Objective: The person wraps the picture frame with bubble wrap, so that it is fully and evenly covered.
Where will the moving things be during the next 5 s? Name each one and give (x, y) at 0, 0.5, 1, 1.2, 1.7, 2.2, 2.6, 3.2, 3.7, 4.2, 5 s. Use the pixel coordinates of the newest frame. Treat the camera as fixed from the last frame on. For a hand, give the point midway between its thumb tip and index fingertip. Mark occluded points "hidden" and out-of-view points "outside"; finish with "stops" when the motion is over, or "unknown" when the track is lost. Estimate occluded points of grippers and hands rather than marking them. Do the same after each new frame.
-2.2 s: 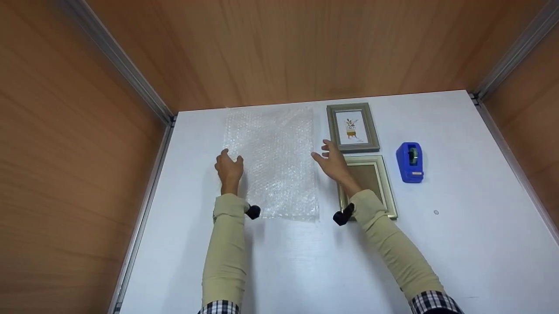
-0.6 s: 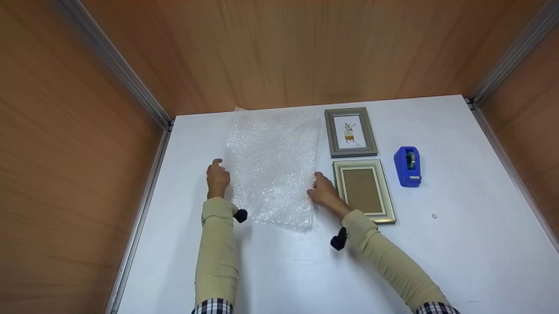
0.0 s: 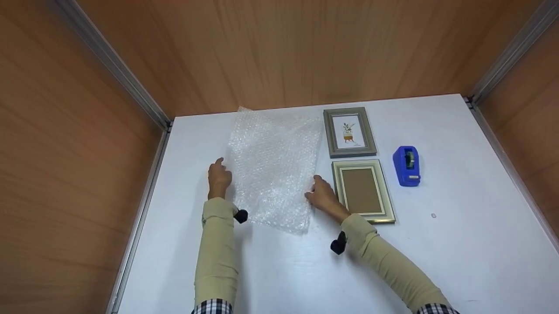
pale gold picture frame with brown center: (362, 191) (362, 191) (362, 191) (362, 191) (362, 191) (362, 191) (361, 192) (362, 189) (362, 186) (358, 178) (338, 167)
left hand: (219, 165) (220, 163) (243, 151) (259, 156) (300, 169) (331, 188) (335, 196) (335, 195) (333, 191) (330, 182) (309, 173)
right hand: (307, 185) (308, 181) (327, 171) (343, 168) (371, 172) (383, 182) (383, 189) (385, 191) (385, 186) (382, 179) (360, 169)

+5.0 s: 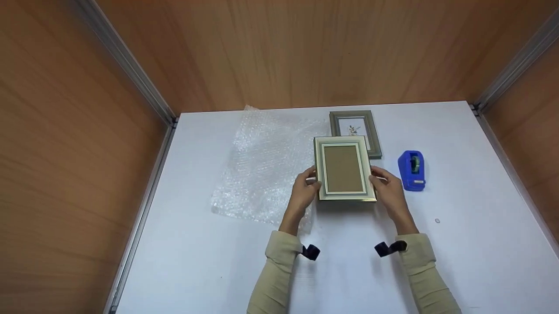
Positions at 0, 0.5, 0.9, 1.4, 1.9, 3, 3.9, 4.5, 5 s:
pale gold picture frame with brown center: (344, 168) (325, 163) (311, 159) (294, 158) (284, 157) (274, 159) stops
left hand: (315, 174) (298, 171) (284, 169) (269, 170) (261, 171) (254, 171) stops
right hand: (366, 171) (348, 164) (333, 159) (315, 158) (305, 157) (297, 159) (295, 159) (321, 141) (303, 145)

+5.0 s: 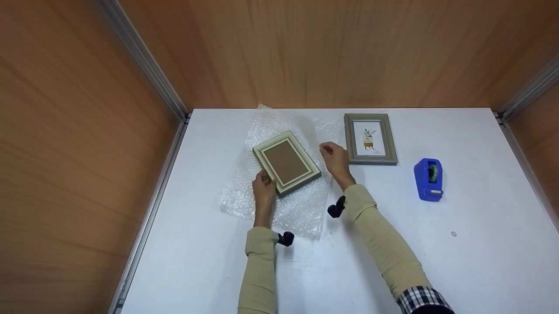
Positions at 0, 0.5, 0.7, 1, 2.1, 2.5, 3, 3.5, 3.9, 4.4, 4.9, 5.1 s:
left hand: (266, 174) (266, 174) (266, 175) (257, 177) (228, 188) (251, 168) (284, 157) (287, 161) (288, 167) (292, 174) stops
right hand: (316, 147) (296, 163) (294, 168) (294, 171) (294, 172) (295, 173) (296, 171) (297, 173) (302, 170) (317, 189) (315, 206) (312, 203)

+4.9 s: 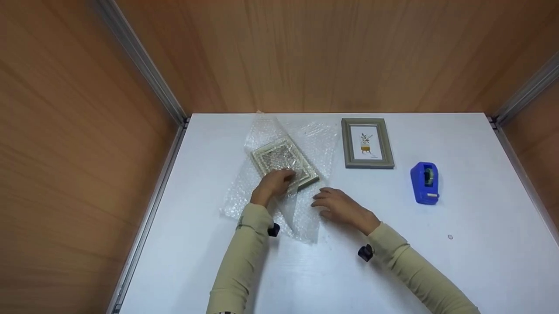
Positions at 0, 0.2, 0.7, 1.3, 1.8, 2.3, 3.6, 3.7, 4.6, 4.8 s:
clear bubble wrap sheet: (283, 172) (283, 172) (280, 164) (279, 162) (280, 162) (280, 162) (279, 161) (279, 160) stops
left hand: (290, 178) (290, 177) (288, 171) (280, 161) (279, 169) (274, 169) (245, 143) (244, 141) (255, 138) (259, 133)
right hand: (312, 209) (309, 207) (300, 182) (291, 168) (291, 168) (291, 168) (279, 178) stops

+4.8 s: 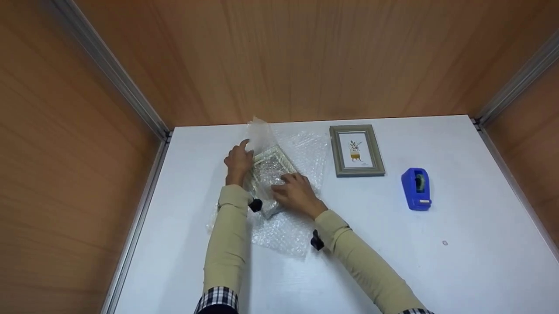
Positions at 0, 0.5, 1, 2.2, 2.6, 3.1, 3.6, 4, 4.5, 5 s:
left hand: (247, 146) (253, 131) (265, 135) (269, 177) (271, 175) (264, 178) stops
right hand: (269, 191) (269, 192) (269, 191) (269, 191) (269, 191) (268, 192) (269, 191) (272, 189) (295, 181) (326, 182)

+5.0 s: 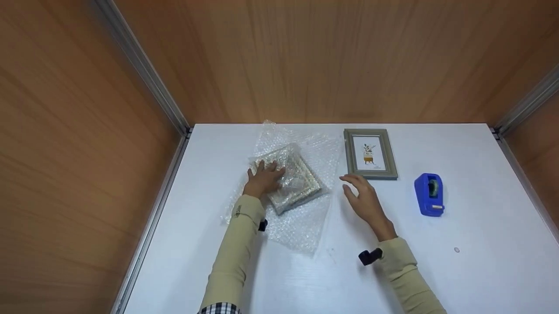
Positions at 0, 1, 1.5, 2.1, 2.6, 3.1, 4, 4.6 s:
piece of clear tape: hidden hidden hidden hidden (436, 205) (438, 211) (438, 214) (371, 204)
right hand: (338, 182) (414, 192) (432, 201) (435, 201) (432, 201) (436, 208) (432, 220) (370, 197)

